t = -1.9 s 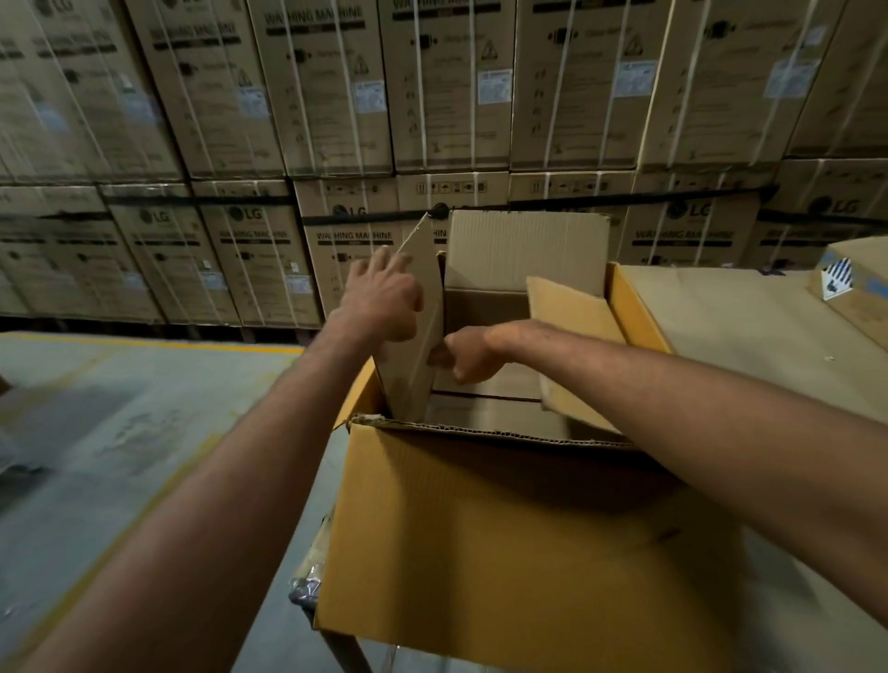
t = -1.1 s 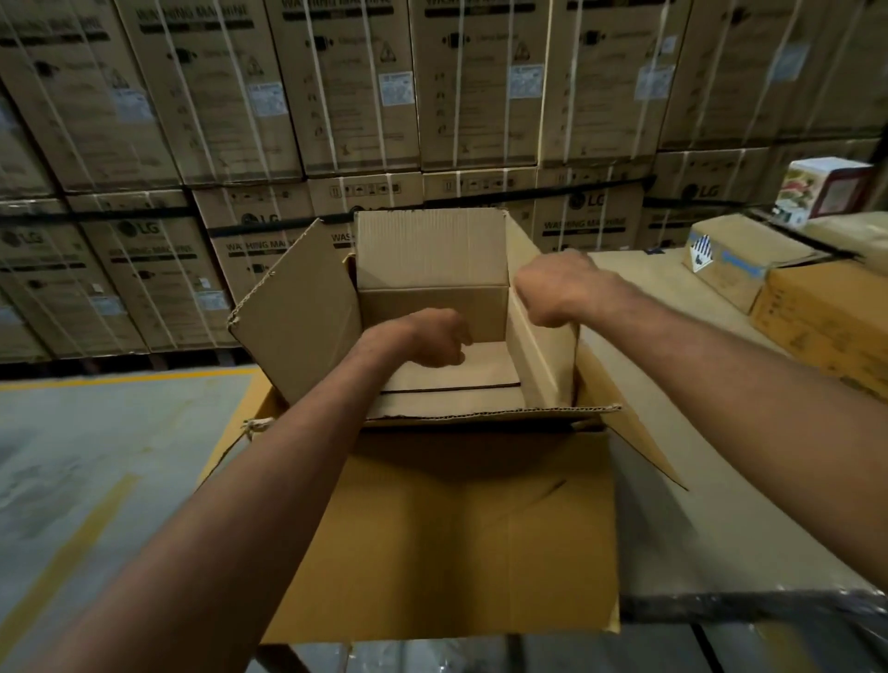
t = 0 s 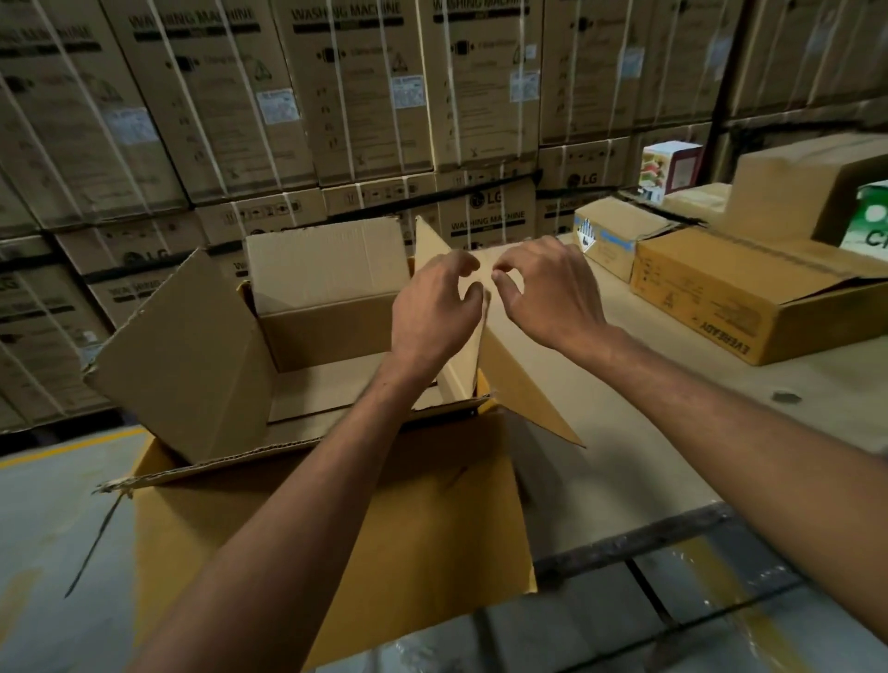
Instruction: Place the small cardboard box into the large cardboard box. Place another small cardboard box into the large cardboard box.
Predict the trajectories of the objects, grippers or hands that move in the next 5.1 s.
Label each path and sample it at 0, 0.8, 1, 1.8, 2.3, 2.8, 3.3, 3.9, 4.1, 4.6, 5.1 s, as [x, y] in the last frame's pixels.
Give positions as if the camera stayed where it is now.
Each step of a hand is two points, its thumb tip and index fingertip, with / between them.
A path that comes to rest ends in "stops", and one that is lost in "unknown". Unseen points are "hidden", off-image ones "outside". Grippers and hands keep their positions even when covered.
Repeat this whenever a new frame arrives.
orange Eveready cardboard box: [756, 289] [756, 289] [756, 289] [755, 287] [752, 291] [742, 299] [706, 259] [682, 241] [700, 203] [550, 29] [281, 154]
left hand: [488, 279]/[482, 258] [775, 308]/[753, 299] [787, 291]/[764, 281] [785, 280]/[745, 273] [774, 287]/[737, 276] [751, 288]/[694, 293] [717, 259]/[662, 248] [694, 228]/[623, 207] [736, 184]/[680, 158] [531, 12]/outside [168, 142]/[135, 120]
right hand: [507, 271]/[508, 267] [797, 303]/[794, 299] [817, 288]/[815, 281] [818, 262]/[838, 253] [807, 258]/[848, 251] [804, 268]/[846, 264] [802, 245]/[827, 221] [848, 212]/[815, 193] outside/[856, 154] [762, 7]/outside [386, 115]/[404, 89]

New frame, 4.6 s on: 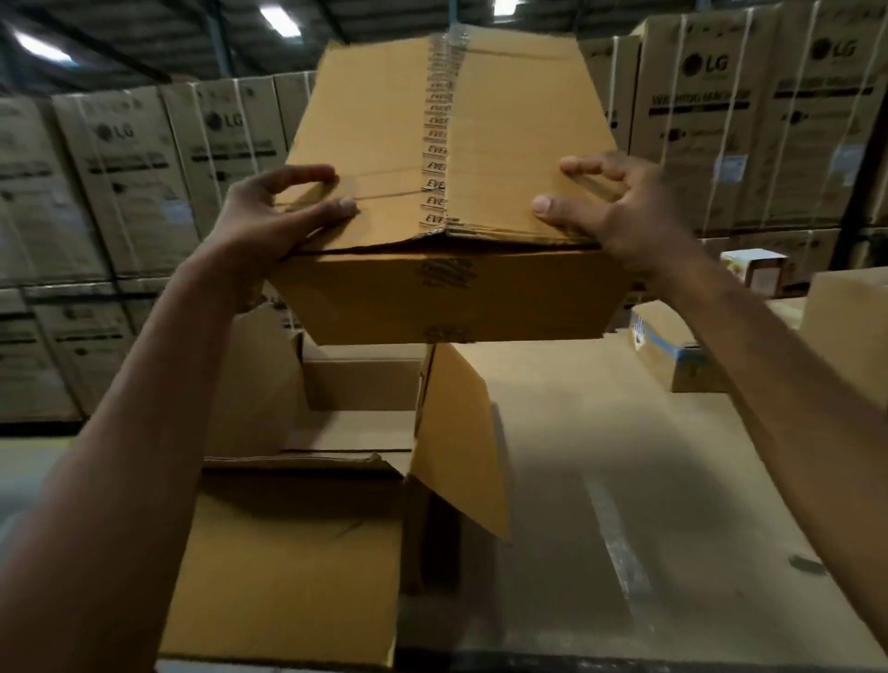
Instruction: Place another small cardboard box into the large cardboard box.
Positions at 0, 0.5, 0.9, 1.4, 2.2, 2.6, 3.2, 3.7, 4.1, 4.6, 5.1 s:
orange Eveready cardboard box: [444, 187] [250, 253] [288, 358] [308, 395] [319, 413] [317, 411] [314, 409] [295, 404] [319, 411] [313, 396] [332, 409]
left hand: [345, 200]/[329, 167] [171, 252]/[171, 235] [227, 322]/[230, 318] [256, 370]/[259, 368] [263, 447]/[279, 423] [296, 442]/[319, 429] [293, 402]/[305, 401] [189, 366]/[197, 361] [268, 421]/[277, 414] [361, 389]/[384, 368] [352, 412]/[367, 402]
right hand: [528, 196]/[549, 161] [313, 240]/[348, 220] [340, 319]/[368, 319] [350, 361]/[375, 358] [352, 438]/[378, 419] [315, 419]/[323, 410] [310, 379]/[312, 385] [235, 396]/[220, 371] [305, 409]/[310, 413] [384, 355]/[382, 358] [387, 408]/[386, 410]

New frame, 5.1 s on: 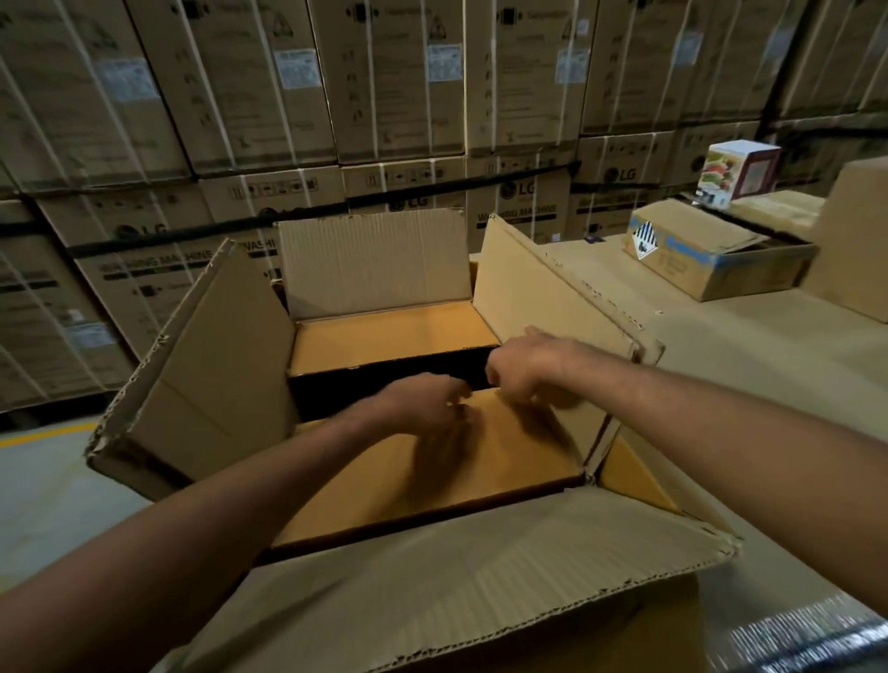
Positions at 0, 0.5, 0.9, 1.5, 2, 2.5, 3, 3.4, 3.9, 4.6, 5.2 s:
orange Eveready cardboard box: [416, 402] [408, 410] [401, 439] [398, 433] [400, 420] [399, 385] [401, 400] stops
left hand: [471, 406]/[473, 385] [397, 344]/[391, 362] [379, 565]/[381, 547] [385, 425]/[370, 395] [380, 352]/[372, 336] [342, 317]/[327, 270] [360, 332]/[346, 301] [383, 349]/[370, 337] [470, 367]/[458, 355] [598, 406]/[563, 377] outside
right hand: [508, 388]/[500, 389] [450, 329]/[471, 356] unknown

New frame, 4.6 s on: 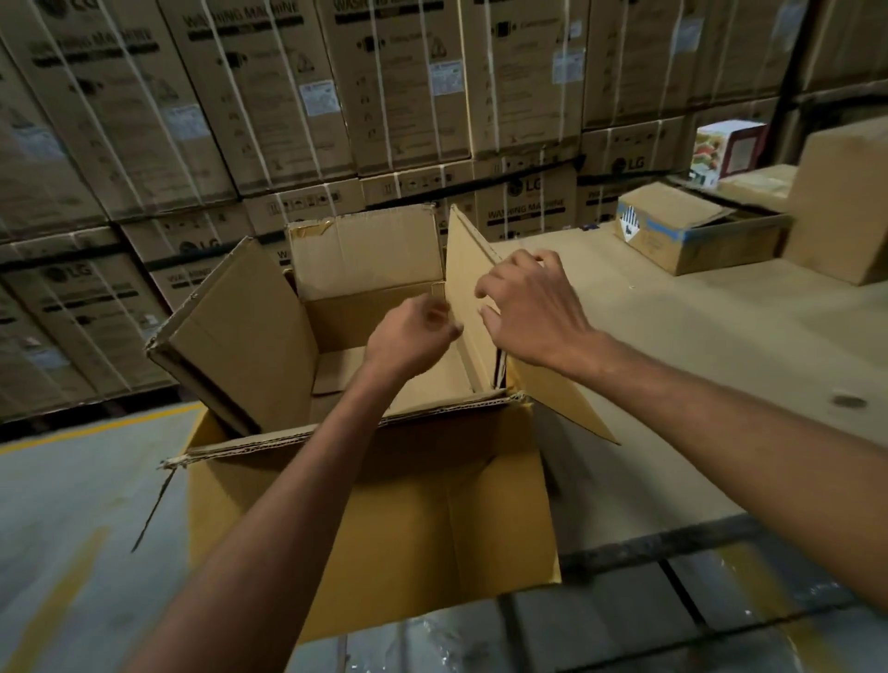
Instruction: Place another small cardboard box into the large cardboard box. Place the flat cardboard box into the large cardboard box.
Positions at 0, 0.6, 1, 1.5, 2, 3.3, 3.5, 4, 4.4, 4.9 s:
small Flipkart box with blue tape: [694, 229] [694, 229] [694, 229] [694, 229] [694, 229] [695, 238] [699, 244] [692, 280] [693, 330] [704, 339]
left hand: [461, 322]/[447, 307] [633, 341]/[614, 308] [787, 348]/[766, 325] [814, 289]/[797, 278] [806, 229]/[782, 239] [699, 220]/[680, 226] [700, 221]/[684, 224] [699, 289]/[670, 276] [712, 346]/[671, 334] [746, 371]/[702, 354]
right hand: [485, 306]/[484, 291] [651, 340]/[652, 323] [781, 342]/[779, 325] [824, 290]/[820, 281] [804, 240]/[801, 244] [755, 214]/[780, 218] [771, 212]/[783, 225] [790, 273]/[808, 264] [809, 326]/[828, 302] [861, 335]/[867, 309]

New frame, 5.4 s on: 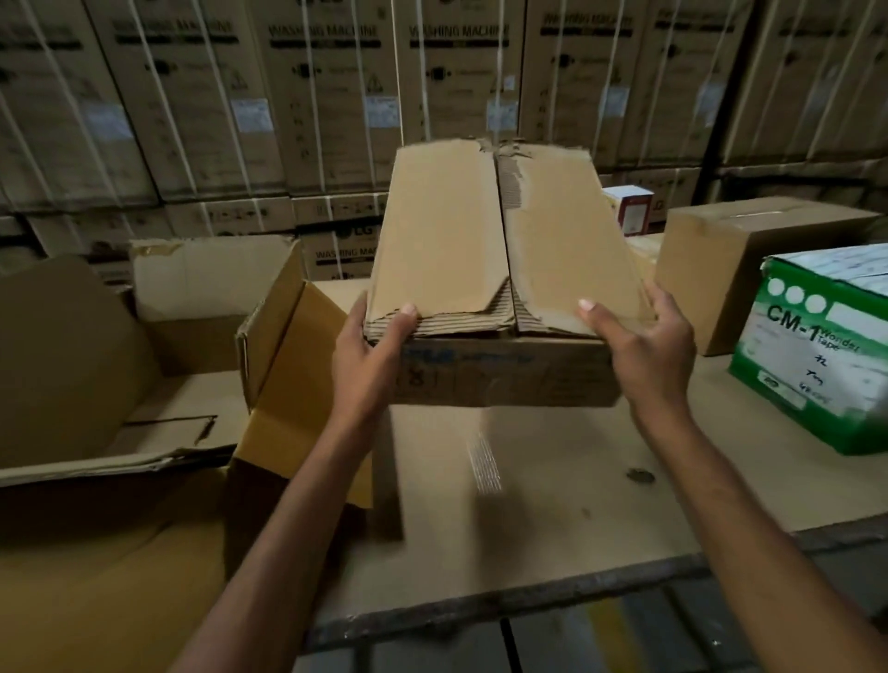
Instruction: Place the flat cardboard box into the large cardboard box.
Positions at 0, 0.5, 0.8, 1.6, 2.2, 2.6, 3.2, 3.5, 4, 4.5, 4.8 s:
small Flipkart box with blue tape: [502, 264] [282, 64] [92, 54] [62, 323] [124, 380] [131, 382] [137, 378] [125, 382] [109, 382] [125, 378] [118, 372]
left hand: [411, 308]/[391, 284] [137, 115]/[135, 91] outside outside [46, 400]/[45, 394] [67, 427]/[88, 394] [68, 435]/[94, 407] [55, 397]/[81, 368] outside [106, 430]/[144, 409] [174, 396]/[208, 351]
right hand: [586, 296]/[630, 275] [374, 106]/[483, 81] [186, 85]/[274, 58] [113, 301]/[173, 291] [166, 383]/[212, 363] [174, 422]/[208, 394] [156, 375]/[161, 383] [147, 348]/[140, 353] [38, 400]/[13, 376] [143, 375]/[150, 387] [210, 329]/[202, 326]

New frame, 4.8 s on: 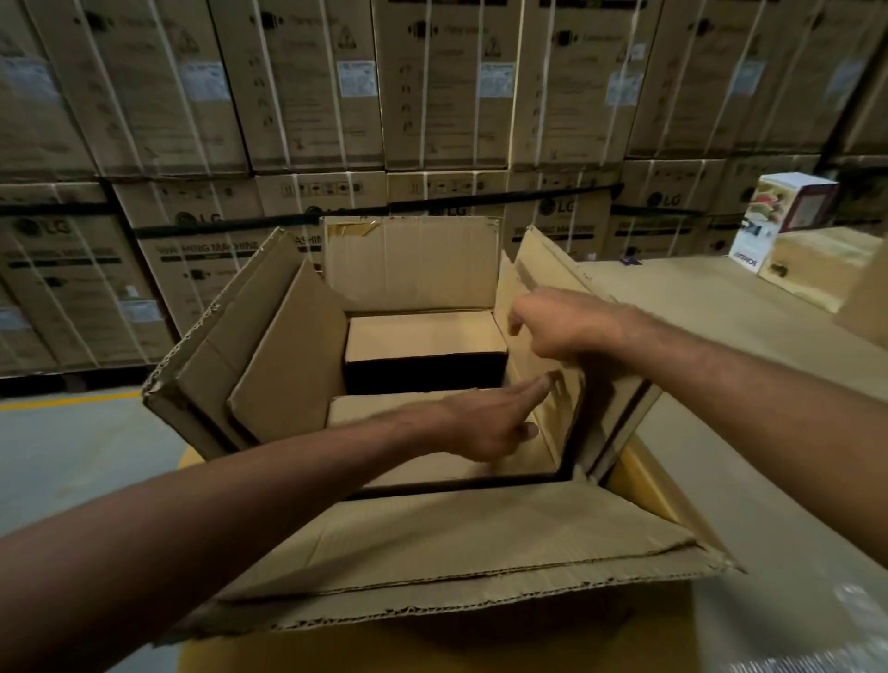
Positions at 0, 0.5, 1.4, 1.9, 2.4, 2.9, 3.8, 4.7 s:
small Flipkart box with blue tape: [430, 389] [433, 389] [407, 421] [423, 408] [427, 392] [423, 390] [426, 399] [426, 399]
left hand: [539, 428]/[557, 369] [453, 410]/[455, 387] [417, 511]/[410, 499] [416, 408]/[407, 395] [390, 311]/[397, 270] [376, 332]/[376, 281] [428, 398]/[419, 376] [545, 469]/[537, 453]
right hand: [538, 338]/[511, 333] [508, 392]/[491, 389] [535, 494]/[500, 475] [470, 388]/[470, 375] [442, 340]/[447, 275] [468, 332]/[451, 282] [465, 417]/[471, 406] [598, 459]/[580, 454]

